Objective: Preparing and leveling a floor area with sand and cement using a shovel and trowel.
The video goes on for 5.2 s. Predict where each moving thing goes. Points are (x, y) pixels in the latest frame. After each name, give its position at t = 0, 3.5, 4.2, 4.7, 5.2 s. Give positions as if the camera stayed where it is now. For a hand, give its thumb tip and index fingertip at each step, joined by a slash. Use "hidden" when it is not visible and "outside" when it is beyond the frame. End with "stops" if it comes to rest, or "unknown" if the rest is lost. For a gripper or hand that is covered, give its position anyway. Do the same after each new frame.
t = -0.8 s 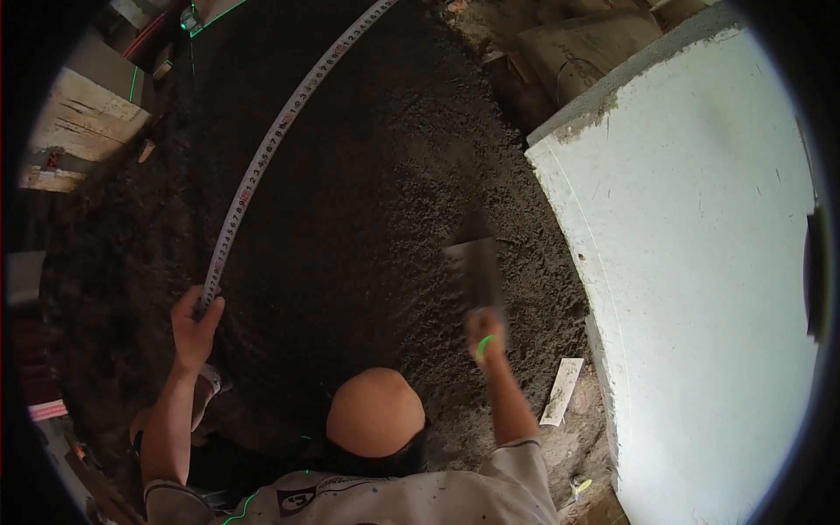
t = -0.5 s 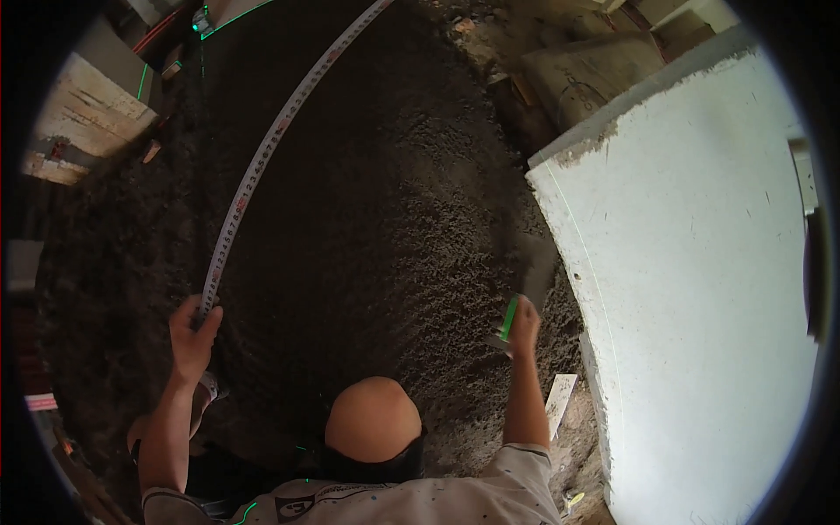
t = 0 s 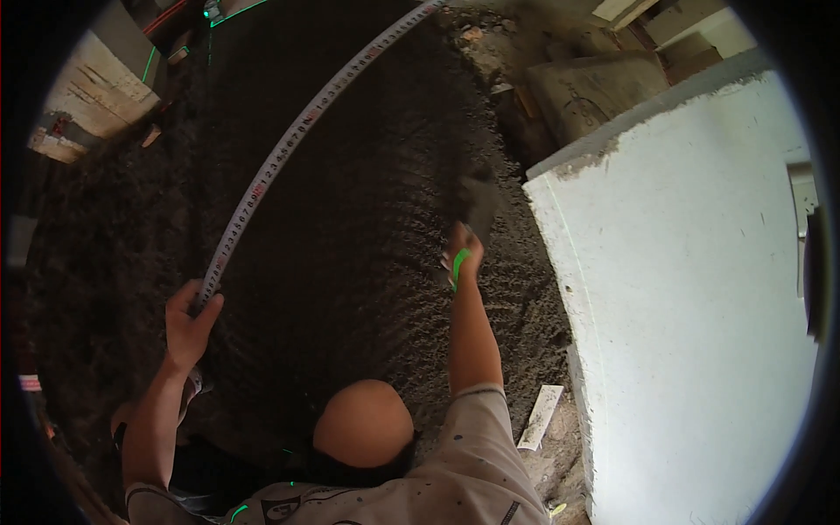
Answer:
long straightedge with ruler markings: (286, 144) (201, 105) (192, 116) (198, 116) (193, 179)
notched steel trowel: (472, 217) (349, 112) (271, 201) (248, 75) (266, 260)
left hand: (218, 299)/(215, 299) (143, 201)/(144, 209) (140, 195)/(141, 203) (146, 192)/(147, 200) (159, 259)/(158, 267)
right hand: (467, 229)/(454, 232) (340, 139)/(345, 138) (280, 213)/(280, 202) (259, 78)/(265, 73) (279, 268)/(279, 265)

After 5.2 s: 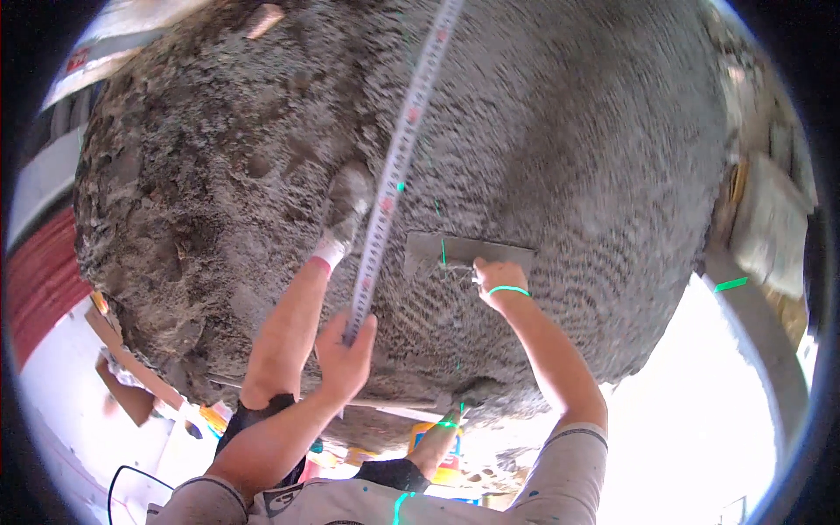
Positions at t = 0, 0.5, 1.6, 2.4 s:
long straightedge with ruler markings: (396, 164) (429, 257) (474, 229) hidden
notched steel trowel: (467, 257) (469, 396) (431, 380) outside
left hand: (373, 322)/(368, 327) (400, 348)/(395, 345) (405, 356)/(399, 347) unknown
right hand: (485, 280)/(483, 271) (482, 401)/(483, 398) (433, 406)/(436, 398) outside

